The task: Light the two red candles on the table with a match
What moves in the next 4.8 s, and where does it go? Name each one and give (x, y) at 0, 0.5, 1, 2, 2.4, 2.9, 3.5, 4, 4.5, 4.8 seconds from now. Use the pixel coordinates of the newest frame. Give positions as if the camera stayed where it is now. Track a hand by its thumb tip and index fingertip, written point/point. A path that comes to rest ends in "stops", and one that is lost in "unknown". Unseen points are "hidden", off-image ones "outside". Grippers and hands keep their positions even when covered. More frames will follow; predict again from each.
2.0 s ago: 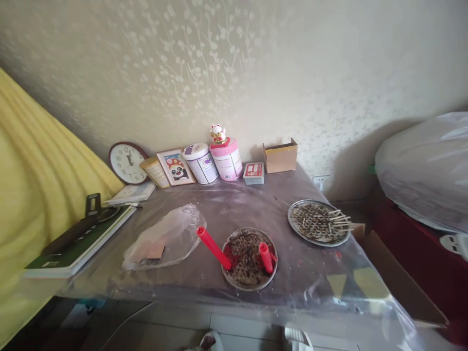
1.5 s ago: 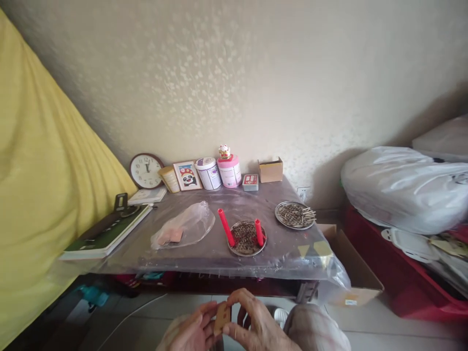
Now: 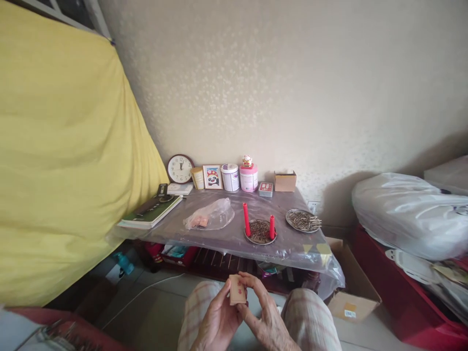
small tan matchbox: (238, 290) (244, 280) (241, 277) (242, 293) (241, 294) (241, 299) (241, 303) (237, 287) stops
left hand: (232, 282)/(236, 280) (238, 273)/(243, 270) (236, 271)/(242, 269) (238, 282)/(247, 285) (238, 284)/(246, 286) (236, 286)/(246, 291) (236, 291)/(246, 279) (232, 279)/(238, 268) (230, 276)/(235, 267) (231, 275)/(236, 273)
right hand: (241, 307)/(237, 283) (245, 289)/(244, 268) (242, 284)/(244, 264) (245, 271)/(249, 280) (248, 270)/(250, 277) (249, 276)/(243, 283) (255, 277)/(255, 287) (252, 269)/(252, 274) (245, 305)/(245, 266) (244, 301)/(244, 272)

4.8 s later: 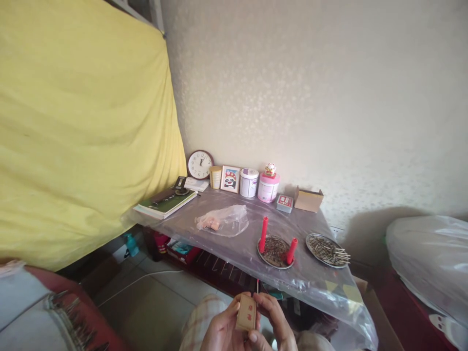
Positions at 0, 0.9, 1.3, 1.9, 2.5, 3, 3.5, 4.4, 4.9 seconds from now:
small tan matchbox: (246, 314) (253, 313) (249, 310) (247, 303) (248, 303) (248, 294) (248, 285) stops
wooden matchstick: (257, 287) hidden hidden hidden (259, 304) (258, 293) (260, 283) stops
left hand: (242, 300)/(247, 297) (250, 325)/(250, 299) (244, 318)/(249, 300) (244, 308)/(247, 295) (246, 311)/(247, 296) (247, 297)/(249, 290) (246, 284)/(250, 278) (249, 290)/(251, 282) (250, 291)/(252, 282)

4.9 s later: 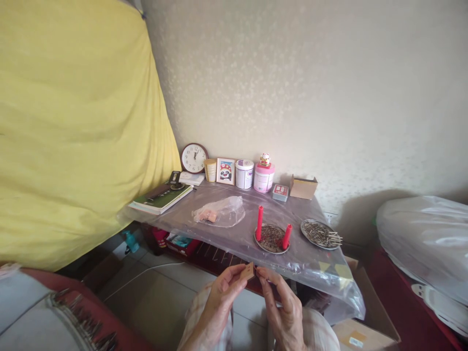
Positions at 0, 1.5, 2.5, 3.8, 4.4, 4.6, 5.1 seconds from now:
small tan matchbox: (247, 271) (248, 272) (248, 273) (247, 271) (240, 274) (239, 277) (240, 280)
wooden matchstick: (255, 270) (268, 268) (256, 271) (271, 262) (277, 257) (278, 254) (277, 247)
left hand: (247, 275)/(249, 267) (243, 271)/(246, 269) (248, 276)/(248, 266) (245, 271)/(246, 267) (236, 274)/(237, 270) (234, 276)/(236, 272) (236, 280)/(238, 276)
right hand: (265, 279)/(259, 273) (276, 266)/(273, 265) (264, 278)/(258, 277) (279, 262)/(276, 263) (282, 258)/(279, 259) (284, 256)/(282, 256) (285, 250)/(285, 252)

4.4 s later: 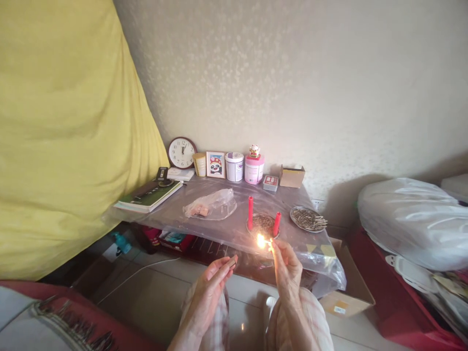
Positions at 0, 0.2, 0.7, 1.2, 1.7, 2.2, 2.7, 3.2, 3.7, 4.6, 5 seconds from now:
wooden matchstick: (267, 243) (268, 240) (267, 234) (265, 224) (263, 216) (261, 210) (261, 203) (259, 200) stops
left hand: (228, 262)/(230, 259) (226, 265)/(229, 261) (229, 267)/(231, 264) (223, 270)/(223, 265) (218, 268)/(222, 262) (216, 270)/(224, 263) stops
right hand: (272, 243)/(270, 244) (273, 241)/(273, 242) (274, 236)/(274, 237) (272, 226)/(274, 228) (269, 217)/(271, 220) (266, 212)/(268, 215) (265, 204)/(266, 209) (263, 201)/(263, 205) stops

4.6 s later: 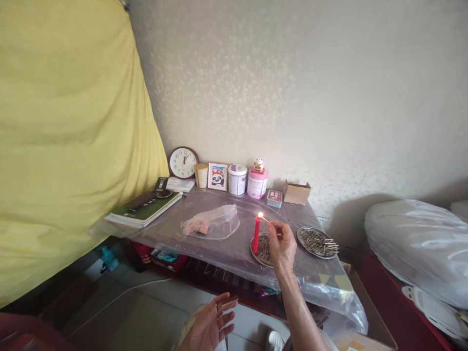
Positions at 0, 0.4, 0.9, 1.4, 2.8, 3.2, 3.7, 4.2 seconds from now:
wooden matchstick: (265, 219) (269, 220) (288, 221) (306, 230) (308, 240) (304, 240) (301, 240) (297, 240)
right hand: (271, 224)/(269, 226) (274, 225)/(272, 227) (295, 228)/(294, 231) (313, 237)/(311, 238) (315, 246)/(313, 249) (312, 246)/(309, 248) (310, 246)/(306, 248) (305, 245)/(301, 248)

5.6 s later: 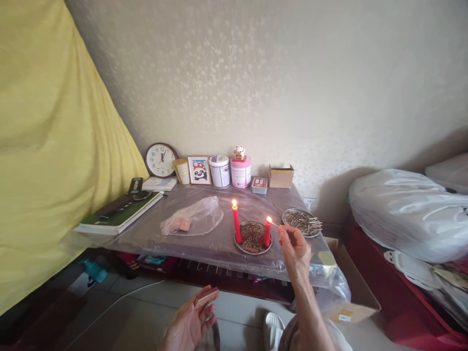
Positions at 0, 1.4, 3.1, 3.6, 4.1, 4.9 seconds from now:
small tan matchbox: (207, 298) (210, 296) hidden hidden (214, 295) (228, 308)
wooden matchstick: (273, 223) (339, 198) (316, 214) (305, 211) hidden hidden
left hand: (192, 300)/(205, 287) (203, 304)/(209, 285) unknown
right hand: (280, 227)/(278, 230) (342, 197)/(338, 210) (321, 211)/(320, 218) (309, 210)/(307, 216) (294, 242)/(286, 250) (225, 307)/(228, 301)

